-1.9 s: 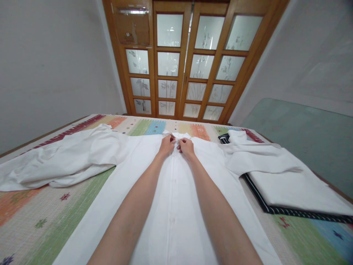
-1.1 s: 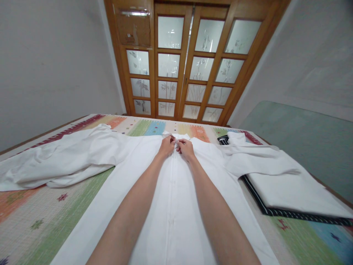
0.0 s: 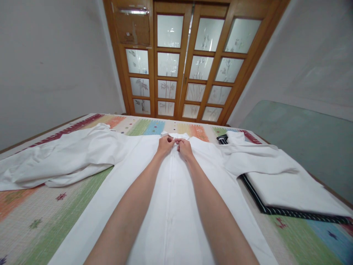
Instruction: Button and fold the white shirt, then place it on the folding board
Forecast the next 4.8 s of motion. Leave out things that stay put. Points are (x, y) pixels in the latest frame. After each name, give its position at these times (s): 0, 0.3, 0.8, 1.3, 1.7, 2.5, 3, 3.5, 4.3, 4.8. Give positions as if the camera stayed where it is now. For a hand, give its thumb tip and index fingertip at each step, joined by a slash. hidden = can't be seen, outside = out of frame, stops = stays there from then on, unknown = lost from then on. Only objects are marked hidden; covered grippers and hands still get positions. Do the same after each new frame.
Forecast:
left hand: (174, 141)/(173, 142) (174, 141)/(173, 141) (173, 139)/(173, 141) (173, 139)/(173, 141) (173, 140)/(171, 139) (172, 142)/(173, 142) (171, 146)/(174, 146) (167, 144)/(167, 141) (160, 145)/(160, 139) (163, 144)/(164, 139)
right hand: (180, 143)/(174, 141) (180, 143)/(174, 141) (178, 144)/(173, 142) (177, 143)/(173, 142) (176, 144)/(172, 144) (182, 144)/(182, 139) (183, 145)/(182, 144) (186, 144)/(191, 140) (188, 146)/(189, 141) (184, 146)/(188, 141)

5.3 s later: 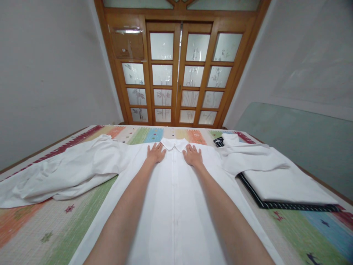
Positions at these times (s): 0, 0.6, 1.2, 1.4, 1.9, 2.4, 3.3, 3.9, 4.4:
white button-up shirt: (175, 191) (175, 191) (175, 191) (175, 191) (174, 190) (176, 191) (174, 199) (175, 199) (177, 201)
left hand: (165, 150)/(164, 145) (165, 148)/(164, 146) (163, 148)/(164, 148) (163, 149)/(164, 150) (165, 150)/(163, 146) (166, 155)/(162, 148) (167, 159)/(168, 160) (168, 161)/(172, 161) (168, 161)/(172, 161)
right hand: (184, 151)/(187, 146) (184, 150)/(186, 146) (184, 150)/(187, 145) (184, 150)/(188, 145) (184, 150)/(188, 145) (180, 154)/(185, 147) (171, 162)/(175, 159) stops

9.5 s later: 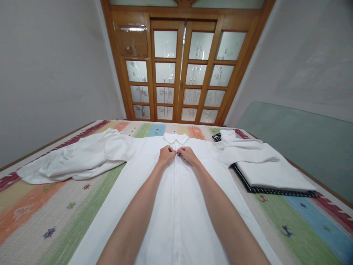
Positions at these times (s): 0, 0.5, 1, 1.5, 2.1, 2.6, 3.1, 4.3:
right hand: (179, 151)/(177, 155) (179, 151)/(175, 154) (178, 153)/(177, 155) (177, 153)/(176, 155) (177, 154)/(177, 156) (176, 152)/(177, 155) (181, 151)/(180, 152) (177, 145)/(173, 146)

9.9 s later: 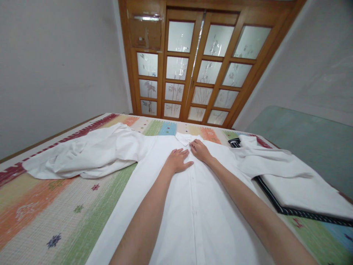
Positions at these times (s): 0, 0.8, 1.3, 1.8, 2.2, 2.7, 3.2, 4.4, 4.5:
white button-up shirt: (194, 188) (191, 197) (188, 199) (188, 202) (190, 206) (195, 214) (197, 214) (194, 203) (194, 202)
left hand: (193, 162)/(190, 153) (182, 156)/(176, 148) (173, 156)/(167, 148) (176, 164)/(172, 154) (182, 174)/(179, 162) (192, 225)/(195, 192) outside/(201, 226) (188, 180)/(190, 179) (189, 180)/(191, 179)
right hand: (192, 147)/(188, 146) (203, 181)/(203, 163) (205, 177)/(207, 163) (201, 170)/(207, 161) (195, 178)/(197, 165) (198, 220)/(195, 187) (188, 178)/(192, 181) (195, 179)/(196, 184) (195, 179)/(195, 184)

